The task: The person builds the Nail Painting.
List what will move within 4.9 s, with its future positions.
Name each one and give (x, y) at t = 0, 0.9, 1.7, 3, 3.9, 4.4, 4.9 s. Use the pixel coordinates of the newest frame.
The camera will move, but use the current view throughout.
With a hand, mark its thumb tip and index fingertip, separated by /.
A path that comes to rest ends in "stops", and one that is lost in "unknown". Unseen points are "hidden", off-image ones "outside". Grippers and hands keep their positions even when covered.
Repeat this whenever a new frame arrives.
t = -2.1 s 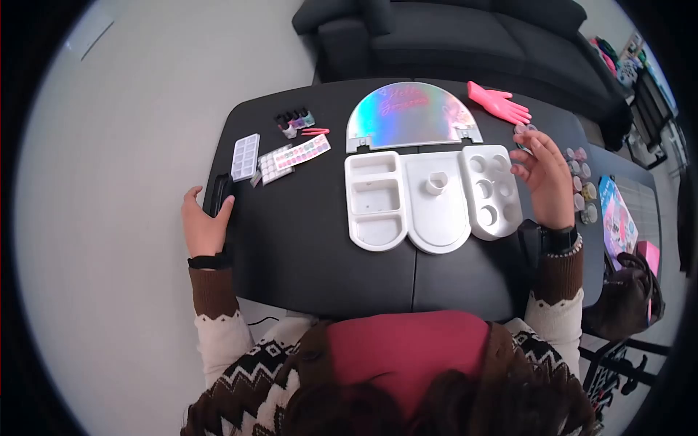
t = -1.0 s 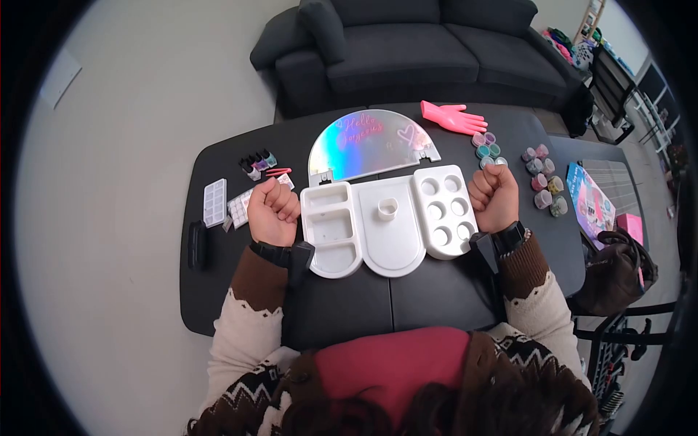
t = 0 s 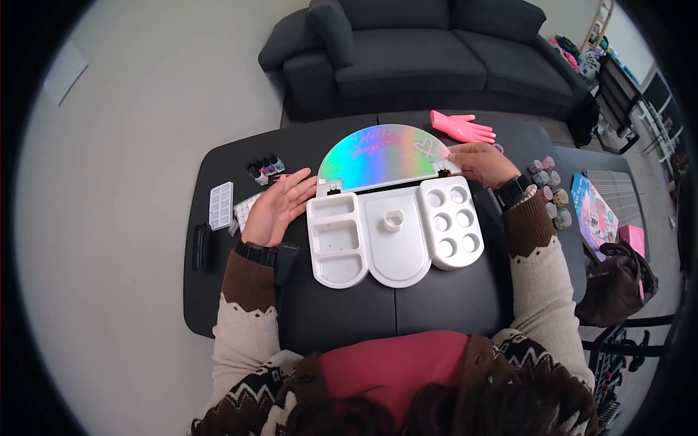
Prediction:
white nail station with holographic lid: (390, 209) (389, 208) (390, 216) (379, 198) (383, 191) stops
pink glitter jar: (484, 151) (484, 151) (484, 151) (484, 151) (418, 156) (416, 162) (416, 162)
purple glitter jar: (497, 147) (497, 147) (497, 147) (497, 147) (497, 147) (494, 141) (490, 134)
right hand: (451, 150)/(444, 149) (458, 164)/(455, 155) (456, 179)/(456, 178) (498, 133)/(498, 117) (419, 158)/(420, 147) (444, 141)/(446, 130) (486, 140)/(493, 134)

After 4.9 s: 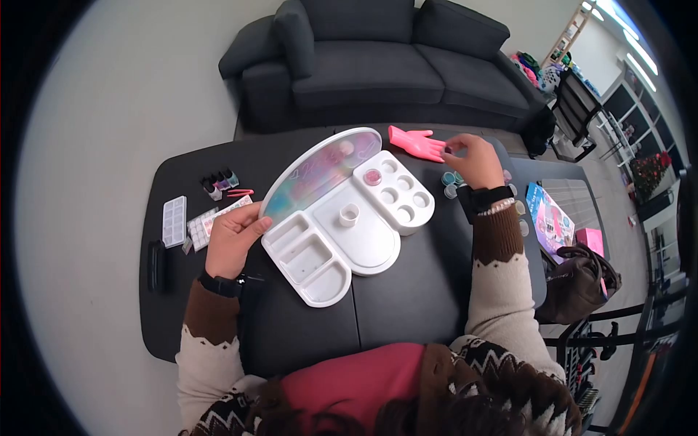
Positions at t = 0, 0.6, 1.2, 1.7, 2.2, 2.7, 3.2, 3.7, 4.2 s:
purple glitter jar: (449, 150) (392, 167) (396, 171) stops
turquoise glitter jar: (448, 178) (447, 178) (446, 177) (428, 170) (395, 203) stops
green glitter jar: (459, 178) hidden hidden hidden hidden (430, 171) (410, 185) (412, 191) (412, 191)
silver glitter jar: (450, 191) (450, 191) (450, 191) (450, 191) (450, 191) (450, 191) (452, 191) (453, 192) (410, 212)
right hand: (446, 156)/(453, 150) (395, 171)/(395, 161) (454, 178)/(452, 168) (433, 176)/(435, 164) (409, 196)/(406, 177) (436, 178)/(436, 163) (416, 189)/(412, 177) (456, 194)/(460, 181) (417, 213)/(417, 202)

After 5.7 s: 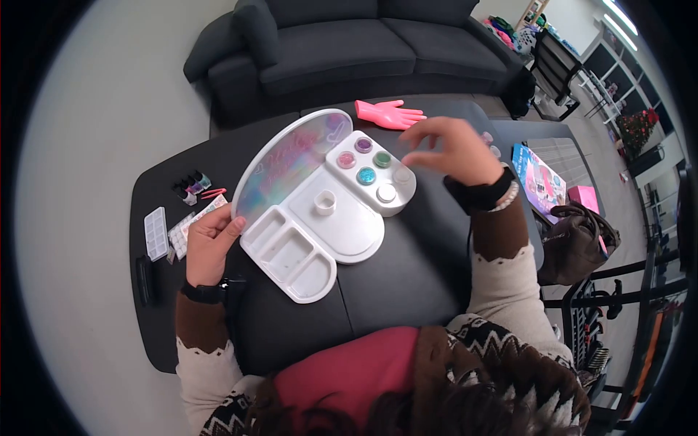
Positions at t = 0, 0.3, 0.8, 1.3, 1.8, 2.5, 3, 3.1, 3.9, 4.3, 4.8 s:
white nail station with holographic lid: (321, 197) (317, 201) (319, 200) (326, 196) (331, 199) stops
light pink nail polish bottle: (180, 191) (180, 191) (180, 191) (179, 191) (178, 190) (262, 243) (258, 235) stops
hot pink nail polish bottle: (188, 186) (188, 186) (188, 186) (188, 186) (188, 186) (188, 186) (188, 186) (185, 185) (172, 177) (270, 230) (265, 234)
left hand: (242, 214)/(246, 197) (228, 212)/(227, 185) (228, 222)/(233, 229) (165, 194)/(170, 178) (167, 189)/(169, 177) (242, 242)/(249, 227) (240, 236)/(243, 215) (192, 197)/(188, 179) (158, 172)/(155, 168) (250, 228)/(255, 212) (260, 235)/(260, 223)
right hand: (410, 159)/(409, 138) (427, 153)/(423, 140) (406, 175)/(399, 161) (413, 156)/(404, 133) (414, 167)/(412, 163) stops

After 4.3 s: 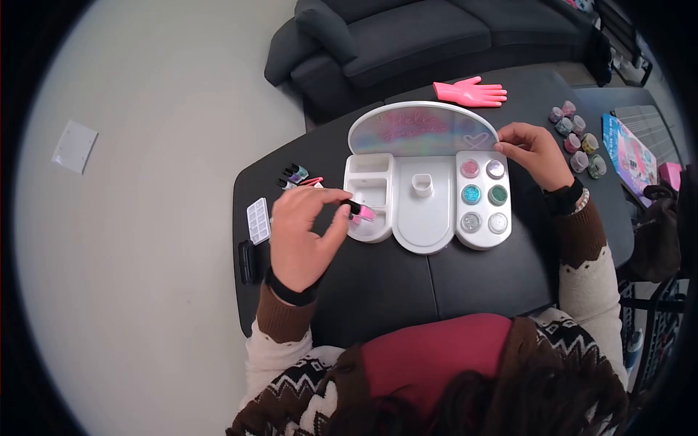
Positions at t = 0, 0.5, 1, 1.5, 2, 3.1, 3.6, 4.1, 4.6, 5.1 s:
purple nail polish bottle: (293, 175) (293, 175) (293, 176) (323, 180) (368, 214) hidden hidden (365, 212) stops
teal nail polish bottle: (301, 171) (301, 171) (301, 171) (301, 171) (301, 171) (375, 216) stops
clear nail polish bottle: (287, 184) (287, 184) (287, 184) (287, 184) (287, 184) (287, 184) (287, 184) (292, 186) (348, 230) (355, 221)
left hand: (339, 208)/(343, 194) (352, 215)/(351, 204) (284, 166)/(277, 160) (307, 177)/(301, 168) (363, 214)/(358, 204) (367, 216)/(370, 205) (377, 210)/(379, 200) (290, 179)/(279, 174) (340, 234)/(337, 221) (348, 217)/(333, 203)

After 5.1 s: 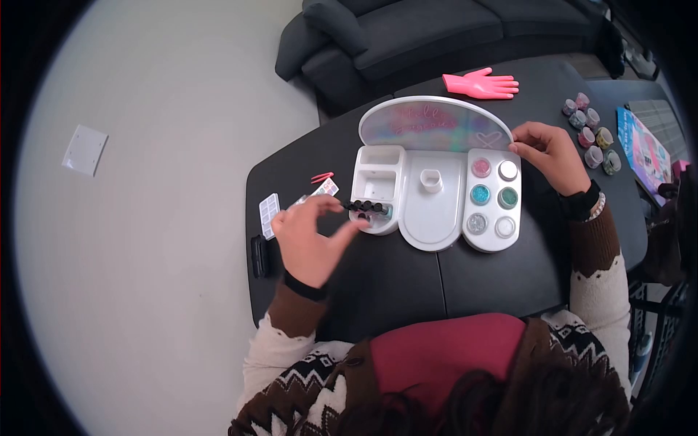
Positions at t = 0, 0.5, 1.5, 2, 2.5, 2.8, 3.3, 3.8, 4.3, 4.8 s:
clear nail polish bottle: (363, 219) (378, 222) (368, 220) (362, 219) (370, 233) stops
pink tweezers: (322, 177) (324, 170) (394, 233) (363, 231) (369, 228) (388, 236) stops
small clear pot with green contents: (611, 162) (611, 162) (611, 162) (611, 162) (611, 162) (611, 162) (607, 157) (582, 180) (515, 201) (517, 213)
left hand: (354, 217)/(338, 204) (322, 171)/(320, 168) (385, 233)/(385, 225) (346, 220)/(348, 217) (330, 205)/(327, 185) (307, 197)/(334, 179) (274, 200)/(306, 182) (503, 276)/(514, 256) (523, 200)/(527, 195) (516, 209)/(525, 199)
right hand: (513, 144)/(511, 140) (514, 145)/(511, 141) (416, 230)/(422, 227) (377, 229)/(383, 227) (395, 229)/(394, 219) (496, 199)/(522, 153) (597, 152)/(605, 137) (591, 203)/(596, 198) (537, 231)/(536, 224) (608, 136)/(611, 117)

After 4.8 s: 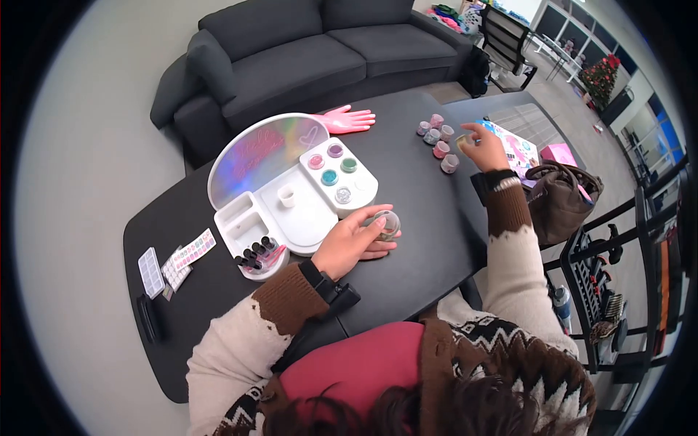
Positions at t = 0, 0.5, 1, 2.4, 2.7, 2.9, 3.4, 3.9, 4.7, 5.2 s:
small clear pot with green contents: (385, 226) (384, 237) (382, 238) (378, 237) (379, 237) (379, 238) (378, 237) (378, 238) (385, 229) (384, 232)
small clear pot with yellow contents: (465, 143) (385, 228) stops
small clear pot with lilac contents: (446, 133) (446, 133) (446, 133) (392, 230) (395, 230) (394, 230) (393, 232) (394, 238) (394, 230) (391, 231)
left hand: (382, 215)/(389, 208) (378, 219)/(387, 214) (378, 220)/(388, 219) (390, 242)/(392, 223) (389, 243)/(391, 223) (389, 243)/(391, 223) (389, 242)/(391, 224) (388, 241)/(392, 226) (378, 223)/(388, 212) (384, 222)/(391, 218)
right hand: (462, 142)/(465, 126) (393, 231)/(388, 217) (393, 240)/(386, 221) (399, 241)/(391, 228) (397, 241)/(394, 233) (398, 240)/(395, 233) (398, 242)/(397, 233) (402, 239)/(401, 235) (393, 242)/(383, 218) (409, 210)/(400, 176)

